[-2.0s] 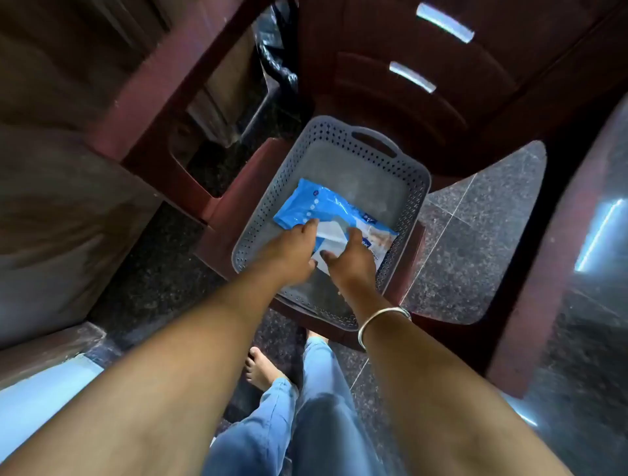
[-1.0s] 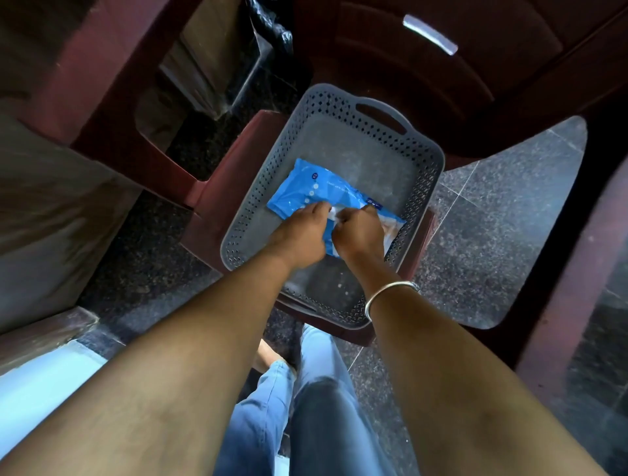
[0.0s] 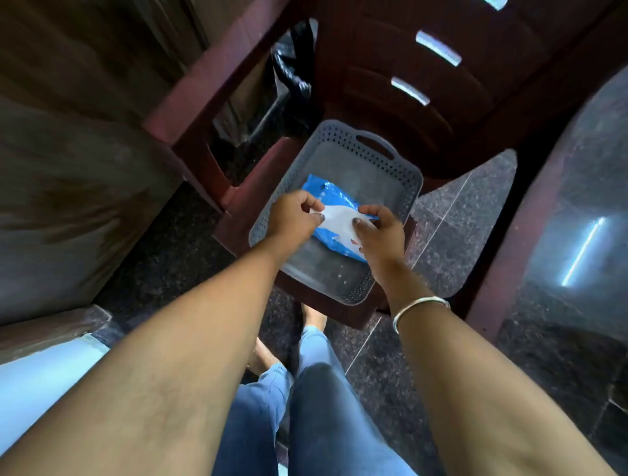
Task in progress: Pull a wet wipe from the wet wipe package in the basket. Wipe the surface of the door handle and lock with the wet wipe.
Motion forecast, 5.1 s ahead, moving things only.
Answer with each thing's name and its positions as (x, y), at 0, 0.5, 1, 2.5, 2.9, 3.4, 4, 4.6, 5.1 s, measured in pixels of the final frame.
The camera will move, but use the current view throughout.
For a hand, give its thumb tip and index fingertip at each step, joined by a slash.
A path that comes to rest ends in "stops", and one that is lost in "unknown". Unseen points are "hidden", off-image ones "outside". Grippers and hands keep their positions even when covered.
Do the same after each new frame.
white wet wipe: (342, 223) (228, 216) outside hidden hidden hidden hidden hidden hidden
left hand: (321, 218)/(321, 210) (194, 213)/(151, 162) unknown
right hand: (357, 222)/(357, 211) (259, 199)/(253, 192) unknown

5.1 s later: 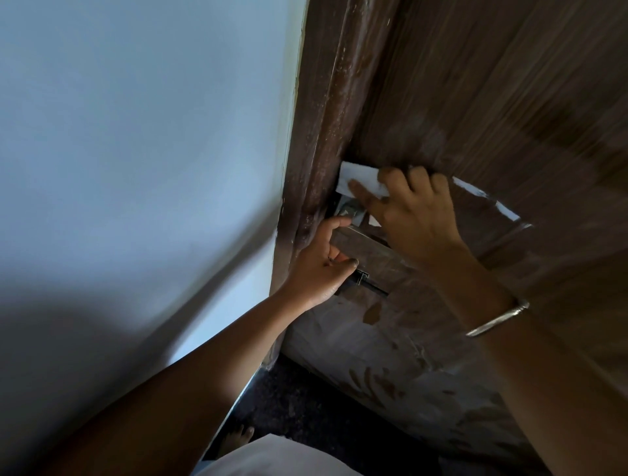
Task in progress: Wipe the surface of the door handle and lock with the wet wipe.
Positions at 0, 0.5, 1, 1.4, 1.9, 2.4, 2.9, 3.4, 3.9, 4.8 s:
white wet wipe: (360, 182) (363, 203) (377, 212) (329, 218) (350, 224) (380, 224) (356, 233) (339, 239) (346, 241) (358, 248)
left hand: (355, 260)/(353, 221) (352, 258)/(352, 221) (341, 250)/(339, 225) (337, 259)/(335, 248) (348, 249)/(337, 219) (346, 248)/(335, 209) (336, 263)/(332, 223) (332, 262)/(327, 226) (337, 260)/(334, 235) (327, 258)/(330, 245)
right hand: (374, 208)/(359, 181) (380, 218)/(365, 209) (399, 212)/(389, 198) (340, 222)/(329, 215) (370, 240)/(360, 223) (396, 221)/(394, 217) (346, 242)/(355, 215) (348, 227)/(356, 219) (351, 232)/(370, 227) (361, 243)/(371, 235)

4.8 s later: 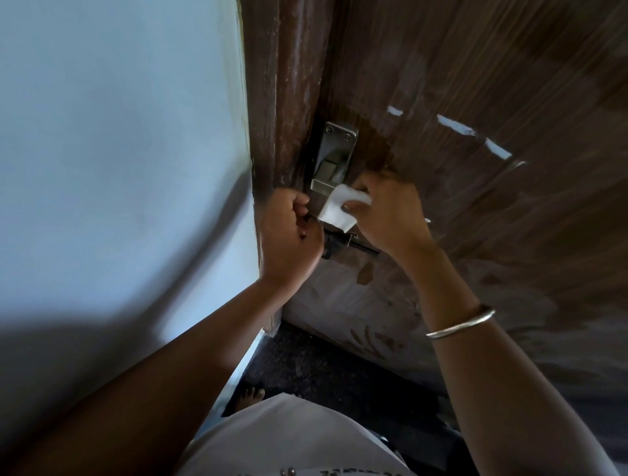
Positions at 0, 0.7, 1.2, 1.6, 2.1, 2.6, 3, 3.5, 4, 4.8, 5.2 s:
white wet wipe: (341, 207) (359, 212) (364, 197) (338, 213) (342, 203) (344, 195) (322, 178) (354, 195) (391, 190) (394, 127) (387, 107)
left hand: (309, 221)/(310, 206) (304, 224)/(307, 207) (316, 233)/(321, 223) (336, 225)/(333, 210) (323, 244)/(326, 228) (318, 239)/(315, 213) (325, 233)/(319, 206) (333, 239)/(324, 199) (370, 250)/(372, 223) (357, 197)/(353, 188) (357, 197)/(357, 191)
right hand: (344, 202)/(354, 192) (355, 207)/(360, 193) (383, 192)/(383, 187) (353, 230)/(348, 225) (330, 227)/(341, 208) (325, 225)/(335, 200) (308, 208)/(311, 176) (330, 233)/(338, 199) (385, 224)/(377, 197) (390, 171)/(383, 124) (382, 153)/(376, 111)

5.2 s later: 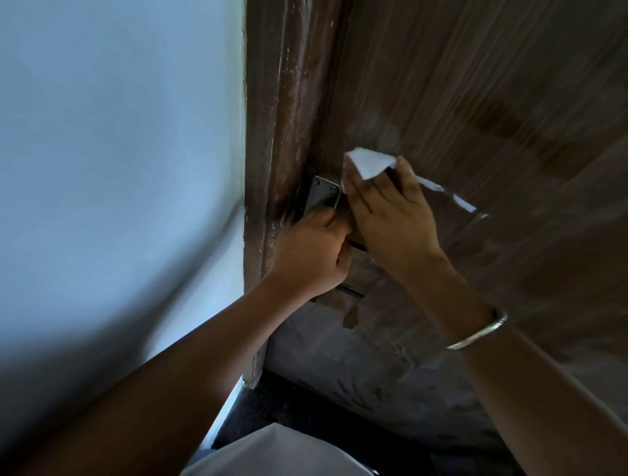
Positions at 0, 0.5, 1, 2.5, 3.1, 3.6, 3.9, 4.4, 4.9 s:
white wet wipe: (368, 165) (331, 166) (376, 180) (434, 238) (445, 220) (411, 267) (391, 254) (378, 273) (397, 232)
left hand: (342, 242)/(343, 236) (321, 234)/(325, 232) (341, 223)/(342, 223) (368, 226)/(379, 222) (402, 274)/(410, 274) (350, 237)/(354, 233) (348, 250)/(348, 242) (334, 263)/(350, 238) (339, 267)/(350, 240)
right hand: (364, 203)/(358, 167) (338, 204)/(327, 171) (379, 212)/(376, 169) (424, 265)/(437, 224) (412, 246)/(446, 210) (405, 298)/(404, 254) (387, 282)/(388, 241) (384, 303)/(378, 266) (391, 264)/(392, 220)

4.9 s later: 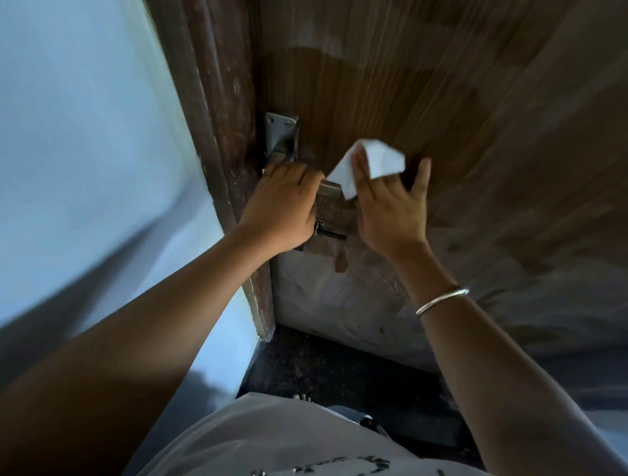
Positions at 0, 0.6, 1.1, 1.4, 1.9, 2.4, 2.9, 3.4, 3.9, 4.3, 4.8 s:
white wet wipe: (366, 164) (322, 152) (410, 187) (471, 171) (390, 206) (319, 209) (387, 232) (433, 186) (346, 81) (338, 37) (424, 98)
left hand: (309, 207)/(317, 178) (308, 213)/(319, 172) (324, 190)/(327, 181) (315, 187)/(327, 182) (317, 185)/(327, 180) (308, 182)/(327, 182) (307, 181)/(328, 176) (309, 181)/(330, 175) (314, 170)/(312, 174) (311, 169)/(306, 178) (334, 183)/(345, 189)
right hand: (366, 199)/(359, 152) (339, 195)/(318, 160) (375, 211)/(395, 171) (410, 182)/(471, 157) (362, 228)/(385, 192) (328, 233)/(317, 197) (369, 257)/(385, 222) (380, 196)/(438, 172) (327, 124)/(333, 67) (335, 91)/(327, 24) (394, 131)/(429, 77)

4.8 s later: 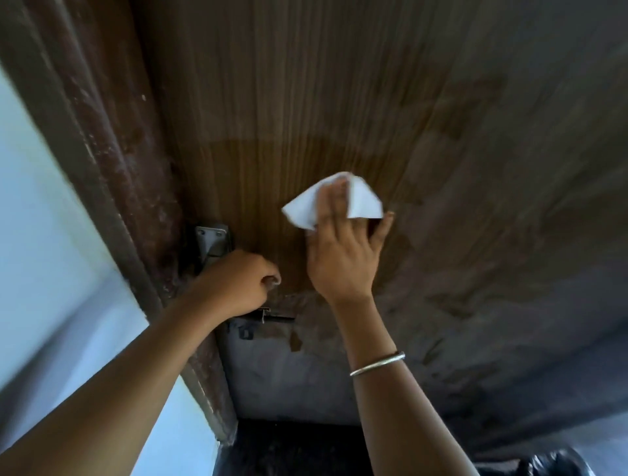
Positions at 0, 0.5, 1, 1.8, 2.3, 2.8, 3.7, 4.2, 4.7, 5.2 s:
white wet wipe: (333, 200) (375, 256) (352, 301) (245, 292) (243, 295) (227, 274) (227, 273) (243, 280) (267, 231) (217, 260)
left hand: (270, 277)/(282, 280) (264, 280)/(275, 286) (266, 278)/(278, 277) (203, 289)/(222, 265) (183, 318)/(188, 276) (198, 316)/(189, 283) (221, 324)/(196, 280) (219, 331)/(185, 284) (223, 309)/(206, 278) (161, 280)/(209, 267)
right hand: (315, 227)/(332, 185) (334, 265)/(376, 240) (326, 319)/(348, 290) (256, 318)/(245, 286) (254, 307)/(239, 282) (253, 306)/(243, 288) (245, 304)/(229, 286) (258, 295)/(247, 283) (272, 256)/(259, 252) (231, 278)/(204, 263)

